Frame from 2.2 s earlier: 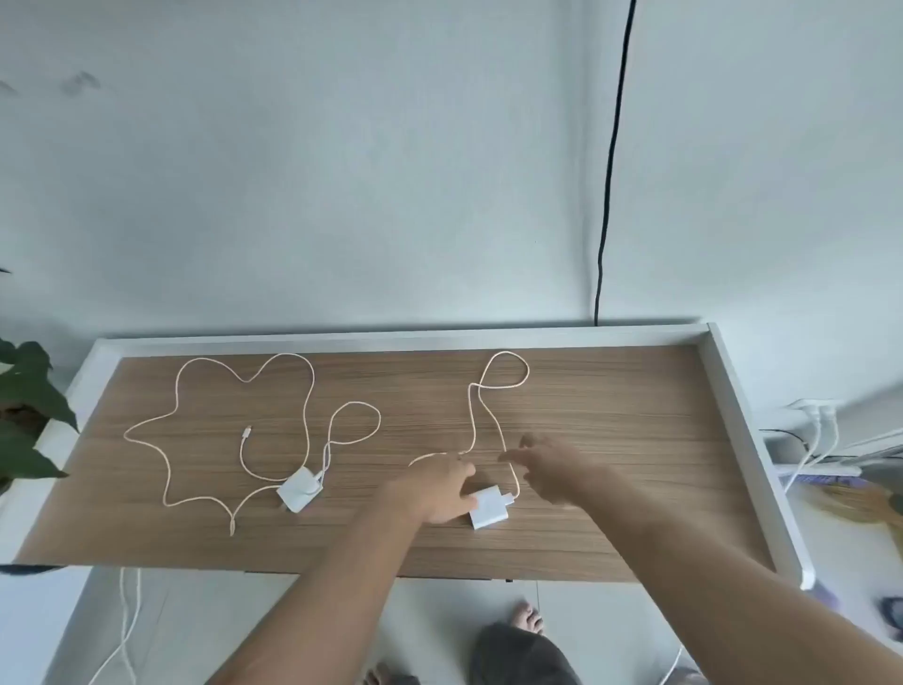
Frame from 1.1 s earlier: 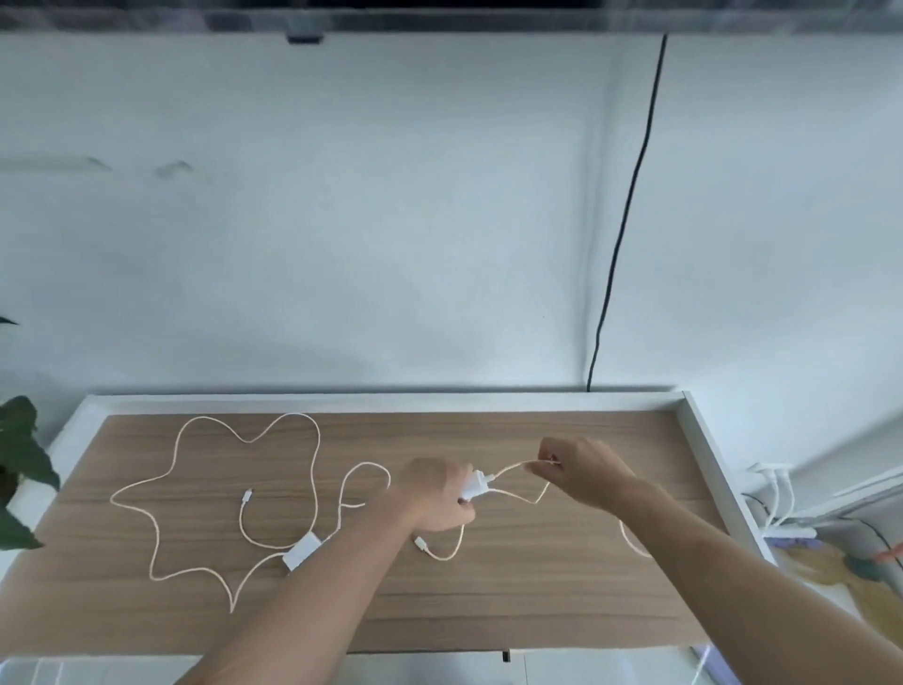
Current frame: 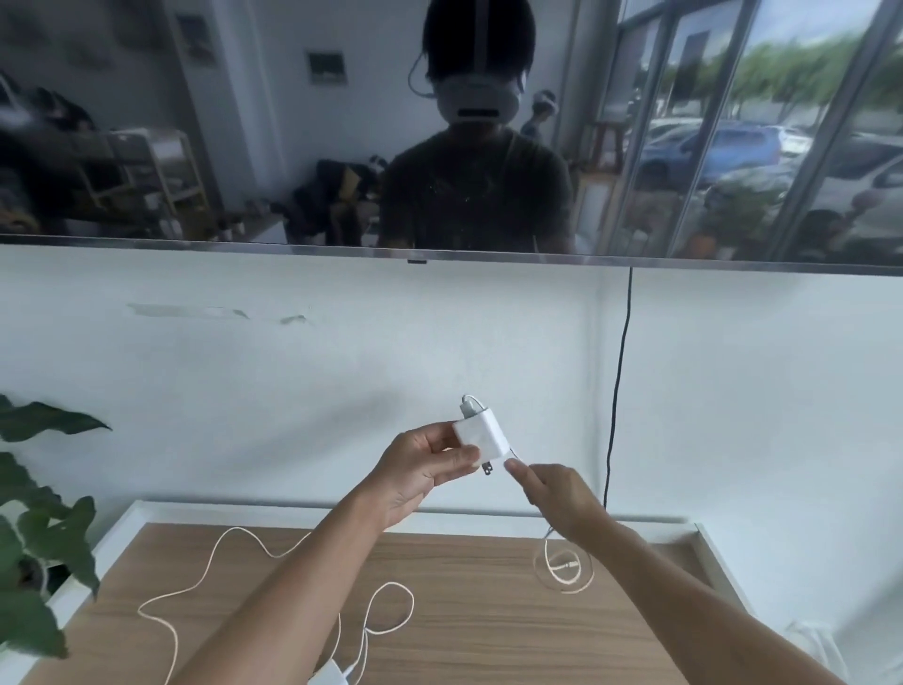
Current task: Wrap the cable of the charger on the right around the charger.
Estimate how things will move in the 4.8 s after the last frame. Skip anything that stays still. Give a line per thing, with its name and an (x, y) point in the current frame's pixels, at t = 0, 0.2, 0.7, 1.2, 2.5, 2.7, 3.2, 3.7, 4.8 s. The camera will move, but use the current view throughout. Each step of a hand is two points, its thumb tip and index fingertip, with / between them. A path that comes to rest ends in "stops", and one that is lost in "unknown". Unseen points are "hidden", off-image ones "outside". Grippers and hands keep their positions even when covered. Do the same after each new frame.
white charger with cable: (483, 435) (463, 413) (415, 396) (430, 426) (452, 390) (437, 378) (423, 396) (422, 407) (468, 445)
left hand: (478, 454)/(481, 436) (462, 430)/(462, 414) (419, 405)/(412, 400) (431, 439)/(425, 426) (453, 402)/(442, 403) (444, 390)/(434, 388) (434, 407)/(421, 367) (432, 424)/(417, 397) (466, 467)/(463, 431)
right hand: (510, 458)/(545, 502) (501, 478)/(536, 512) (491, 547)/(495, 533) (478, 418)/(479, 418) (480, 451)/(507, 462) (480, 469)/(496, 476) (495, 459)/(516, 479) (504, 471)/(504, 478) (483, 400)/(500, 398)

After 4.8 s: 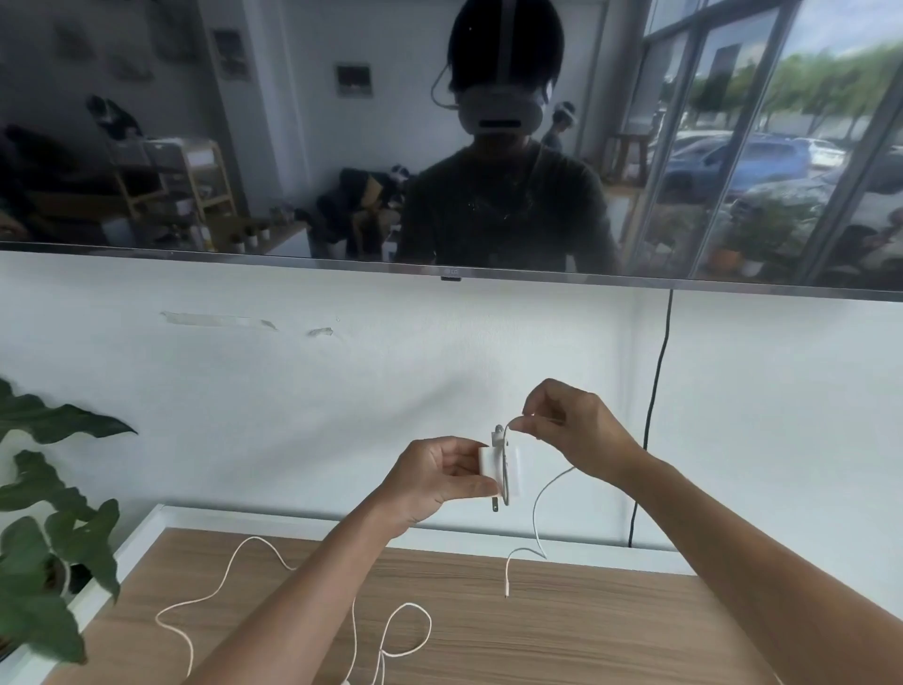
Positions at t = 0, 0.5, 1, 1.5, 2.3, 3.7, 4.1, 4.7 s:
white charger with cable: (499, 470) (509, 440) (478, 427) (496, 456) (511, 437) (514, 467) (515, 447) (497, 430)
left hand: (496, 492)/(492, 454) (499, 462)/(505, 430) (479, 445)/(468, 420) (494, 469)/(496, 448) (504, 452)/(506, 420) (506, 480)/(514, 447) (503, 469)/(513, 433) (487, 449)/(498, 428)
right hand: (515, 423)/(532, 422) (526, 443)/(531, 462) (510, 498)/(529, 526) (519, 441)/(520, 434) (525, 471)/(525, 498) (534, 420)/(547, 414) (549, 458)/(541, 456) (538, 492)/(526, 492)

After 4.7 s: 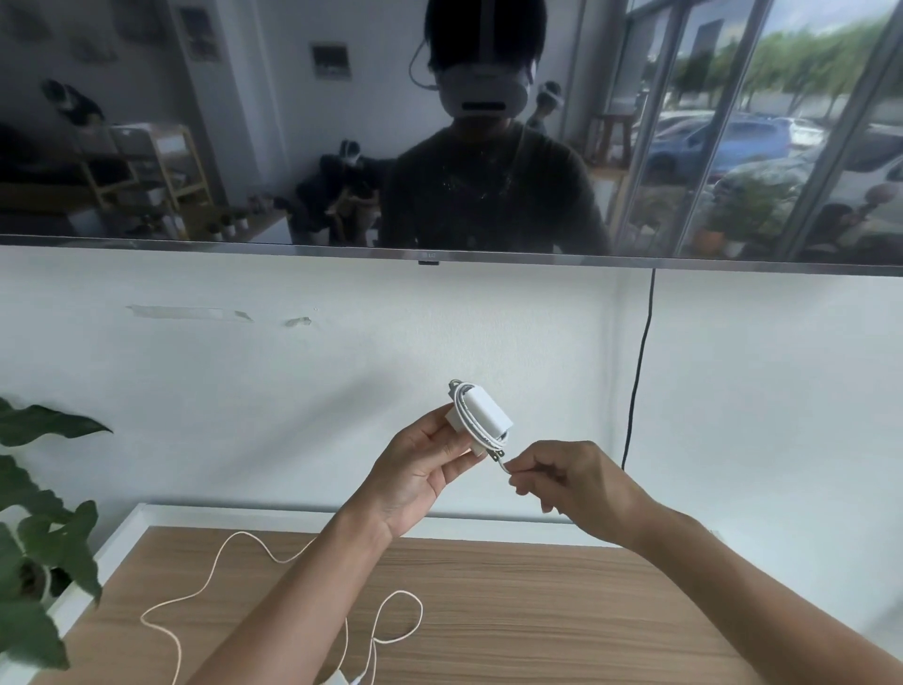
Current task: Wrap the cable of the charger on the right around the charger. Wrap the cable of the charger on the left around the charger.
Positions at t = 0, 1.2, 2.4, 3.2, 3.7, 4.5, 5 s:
white charger with cable: (480, 417) (483, 417) (488, 443) (503, 496) (511, 529) (528, 684) outside
left hand: (470, 437)/(481, 415) (486, 437)/(477, 410) (486, 447)/(492, 433) (494, 504)/(496, 489) (496, 538)/(487, 537) outside outside
right hand: (522, 478)/(510, 478) (524, 432)/(524, 426) (513, 459)/(504, 456) (524, 515)/(517, 471) (532, 549)/(528, 507) outside/(521, 653) outside/(530, 684)

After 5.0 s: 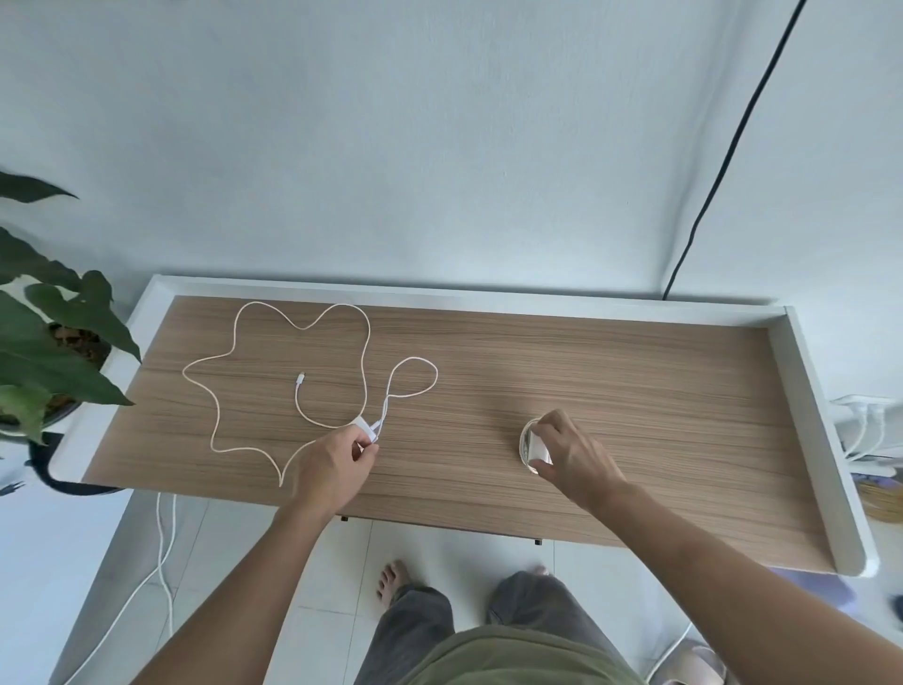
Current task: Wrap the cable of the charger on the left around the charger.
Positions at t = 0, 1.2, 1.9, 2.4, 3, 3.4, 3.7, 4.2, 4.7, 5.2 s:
white charger with long cable: (363, 429) (353, 433) (357, 443) (357, 463) (326, 423) (282, 412) (247, 350) (163, 331) (183, 338) (185, 288)
left hand: (373, 443)/(368, 447) (359, 450)/(349, 425) (336, 427)/(332, 414) (350, 485)/(350, 442) (305, 423)/(318, 424) (258, 428)/(269, 425) (198, 366)/(231, 365) (141, 338)/(186, 321) (160, 348)/(198, 322) (139, 327)/(147, 273)
right hand: (536, 466)/(536, 437) (409, 457)/(404, 456) (385, 444)/(384, 439) (377, 446)/(384, 457) (366, 411)/(372, 411) (310, 366)/(338, 368) (351, 341)/(355, 342) (401, 370)/(399, 372) (248, 275)/(256, 232) (222, 237)/(220, 275)

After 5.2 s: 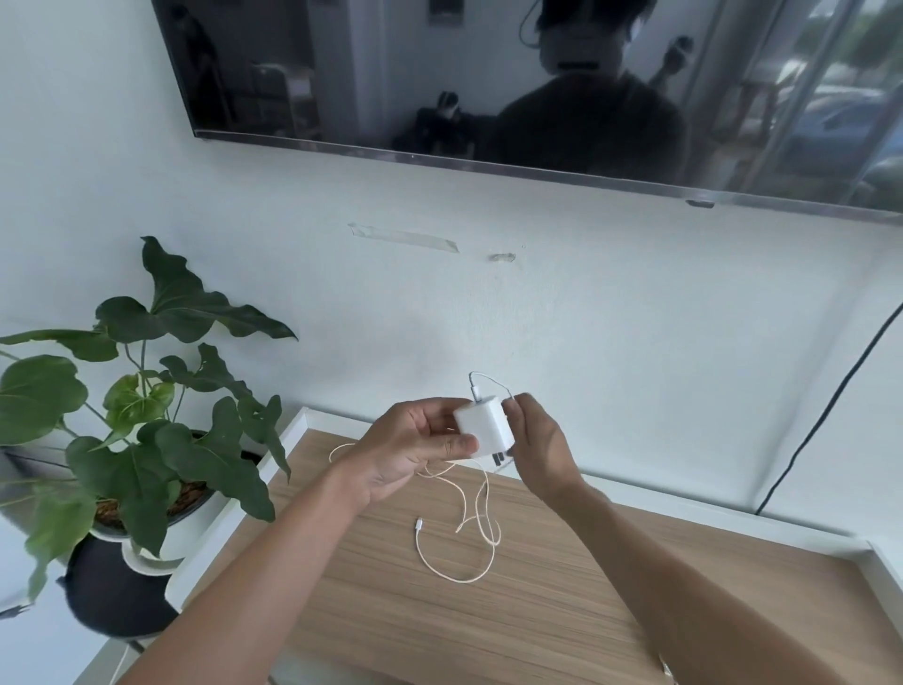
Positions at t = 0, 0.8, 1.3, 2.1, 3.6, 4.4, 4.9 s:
white charger with long cable: (484, 428) (466, 515) (461, 499) (501, 481) (481, 479) (485, 447) (470, 473)
left hand: (472, 450)/(481, 413) (483, 525)/(485, 496) (467, 477)/(488, 480) (495, 497)/(499, 469) (477, 495)/(481, 471) (482, 460)/(483, 442) (474, 478)/(475, 463)
right hand: (512, 398)/(507, 424) (529, 396)/(522, 413) (533, 385)/(528, 399) (528, 395)/(543, 416) (498, 432)/(507, 425) (510, 511)/(503, 535) (505, 509)/(503, 517)

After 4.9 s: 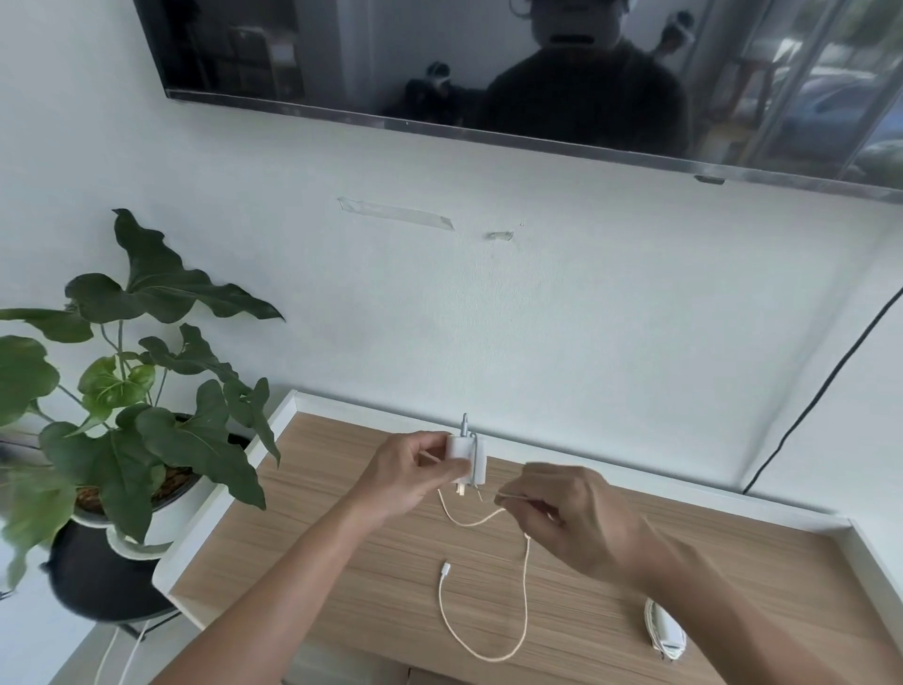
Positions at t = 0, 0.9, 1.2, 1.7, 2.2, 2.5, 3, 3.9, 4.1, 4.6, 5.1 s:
white charger with long cable: (467, 459) (504, 456) (477, 431) (491, 472) (519, 485) (520, 457) (483, 414) (523, 476) (534, 473) (505, 418) (506, 450)
left hand: (470, 463)/(471, 448) (499, 458)/(506, 440) (475, 435)/(479, 426) (492, 472)/(493, 466) (511, 484)/(520, 473) (511, 461)/(521, 441) (483, 424)/(483, 412) (521, 482)/(523, 466) (522, 478)/(536, 460) (501, 429)/(504, 415) (513, 457)/(511, 441)
right hand: (504, 496)/(501, 504) (518, 454)/(517, 473) (500, 497)/(493, 524) (519, 474)/(518, 488) (532, 432)/(547, 435) (528, 447)/(516, 461) (504, 505)/(501, 538) (542, 434)/(547, 428) (547, 424)/(553, 425) (518, 488)/(509, 515) (549, 484)/(558, 500)

